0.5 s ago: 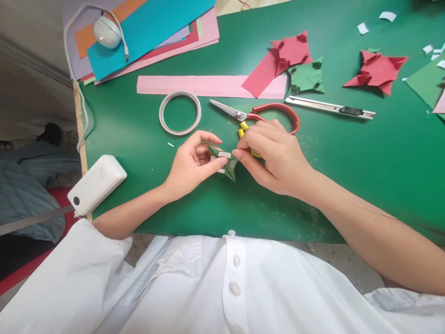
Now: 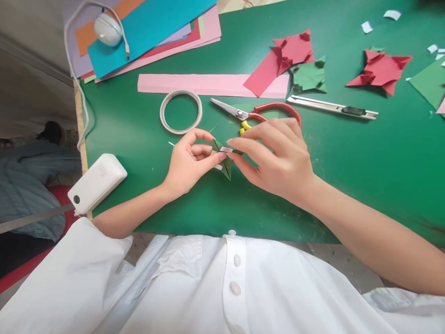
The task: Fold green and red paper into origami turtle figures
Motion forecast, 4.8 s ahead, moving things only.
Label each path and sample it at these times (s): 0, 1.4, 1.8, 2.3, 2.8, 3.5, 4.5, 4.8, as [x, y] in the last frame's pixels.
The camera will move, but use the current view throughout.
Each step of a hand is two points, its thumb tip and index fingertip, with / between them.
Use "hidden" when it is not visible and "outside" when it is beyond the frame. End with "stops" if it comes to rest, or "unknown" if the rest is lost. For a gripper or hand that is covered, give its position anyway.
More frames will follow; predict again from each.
green folded origami star piece: [223, 157] [228, 166] [227, 166] [226, 166] [228, 162] [227, 158] [231, 170] [228, 157]
left hand: [231, 155]/[210, 142] [231, 164]/[218, 146] [231, 166]/[220, 148] [231, 165]/[221, 149] [230, 161]/[219, 147] [231, 156]/[221, 138] [235, 170]/[233, 149] [231, 159]/[220, 143]
right hand: [235, 150]/[235, 148] [236, 155]/[235, 161] [235, 158]/[235, 163] [235, 158]/[235, 166] [253, 133]/[249, 140] outside [234, 155]/[244, 158] [239, 147]/[248, 156]

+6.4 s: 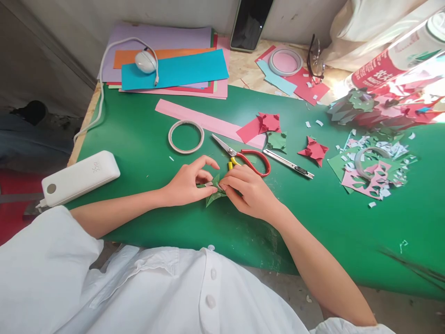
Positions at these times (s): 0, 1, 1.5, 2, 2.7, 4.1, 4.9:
right hand: [223, 184]/[221, 190] [370, 137]/[363, 134] [349, 136]/[342, 140] [225, 179]/[228, 185] [225, 186]/[236, 192] [225, 182]/[225, 190] [227, 184]/[227, 191]

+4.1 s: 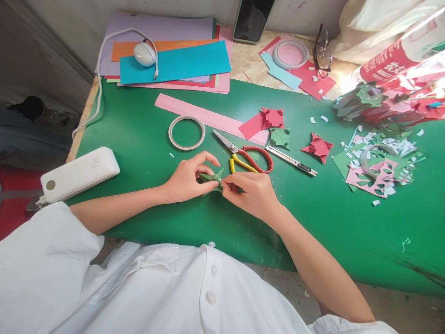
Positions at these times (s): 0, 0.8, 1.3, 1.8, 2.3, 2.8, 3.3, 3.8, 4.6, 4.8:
green folded origami star piece: [215, 181] [216, 181] [216, 179] [215, 174] [216, 174] [214, 172] [203, 163] [214, 182] stops
green folded origami piece with curled tips: [280, 137] [280, 137] [280, 137] [280, 137] [280, 137] [302, 135] [212, 184] stops
left hand: [217, 183]/[216, 168] [216, 183]/[217, 169] [217, 181]/[214, 166] [218, 178]/[212, 164] [219, 177]/[210, 163] [220, 175]/[209, 163] [204, 166]/[199, 160] [221, 197]/[207, 183] [207, 198]/[209, 174] [200, 185]/[201, 183]
right hand: [227, 179]/[226, 187] [228, 181]/[228, 189] [253, 168]/[249, 174] [378, 163]/[388, 150] [297, 133]/[306, 134] [301, 137]/[310, 143] [219, 184]/[228, 200] [234, 173]/[230, 187] [234, 180]/[239, 189] [230, 181]/[238, 190]

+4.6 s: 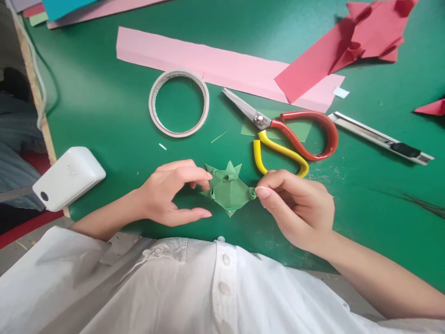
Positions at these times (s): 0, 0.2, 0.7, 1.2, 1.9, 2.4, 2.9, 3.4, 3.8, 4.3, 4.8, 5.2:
green folded origami star piece: [230, 192] [226, 190] [226, 187] [224, 185] [224, 183] [224, 183] [224, 184] [224, 184] [222, 183] stops
left hand: [212, 212]/[213, 182] [203, 193]/[202, 194] [202, 186]/[204, 188] [201, 180]/[204, 188] [202, 179]/[205, 189] [204, 180]/[211, 184] [199, 178]/[213, 182] [199, 179]/[215, 182] [203, 168]/[212, 173] [205, 164]/[209, 170] [205, 166]/[212, 172] [207, 167]/[210, 172]
right hand: [255, 186]/[262, 201] [248, 187]/[260, 202] [250, 182]/[254, 194] [246, 180]/[254, 194] [247, 180]/[253, 193] [248, 180]/[252, 191] [251, 180]/[246, 181] [249, 183]/[223, 175] [248, 181]/[221, 174] [247, 182]/[219, 172] [244, 181]/[219, 172] [233, 182]/[218, 177]

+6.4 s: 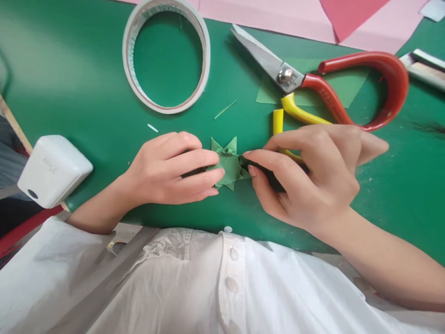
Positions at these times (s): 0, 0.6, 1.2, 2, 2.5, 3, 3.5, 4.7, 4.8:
left hand: [220, 188]/[216, 175] [220, 179]/[224, 170] [221, 179]/[230, 174] [223, 182]/[232, 159] [226, 182]/[230, 170] [223, 177]/[232, 171] [218, 177]/[235, 173] [221, 172]/[229, 170] [220, 171]/[228, 171]
right hand: [255, 160]/[249, 157] [244, 162]/[247, 162] [245, 162]/[246, 159] [242, 174]/[251, 172] [238, 174]/[248, 174] [242, 172]/[251, 175] [243, 171]/[251, 172] [244, 168]/[247, 173] [241, 169]/[247, 173]

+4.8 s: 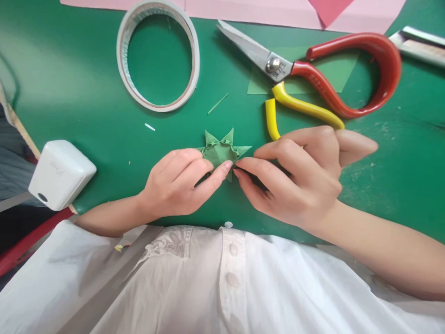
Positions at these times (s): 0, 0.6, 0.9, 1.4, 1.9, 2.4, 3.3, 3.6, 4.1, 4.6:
green folded origami star piece: [218, 157] [222, 157] [222, 157] [221, 157] [219, 157] [229, 154] stops
green folded origami piece with curled tips: [220, 154] [223, 153] [224, 153] [223, 153] [221, 155] [229, 154] [230, 158] stops
left hand: [218, 166]/[226, 165] [215, 171]/[231, 168] [212, 169]/[229, 172] [213, 166]/[222, 169] [214, 175]/[225, 166] [214, 181]/[223, 158] [211, 171]/[226, 160] stops
right hand: [238, 162]/[244, 166] [238, 165]/[248, 168] [237, 165]/[244, 163] [235, 165]/[239, 160] [236, 170]/[239, 165] [319, 119]/[306, 124] unknown

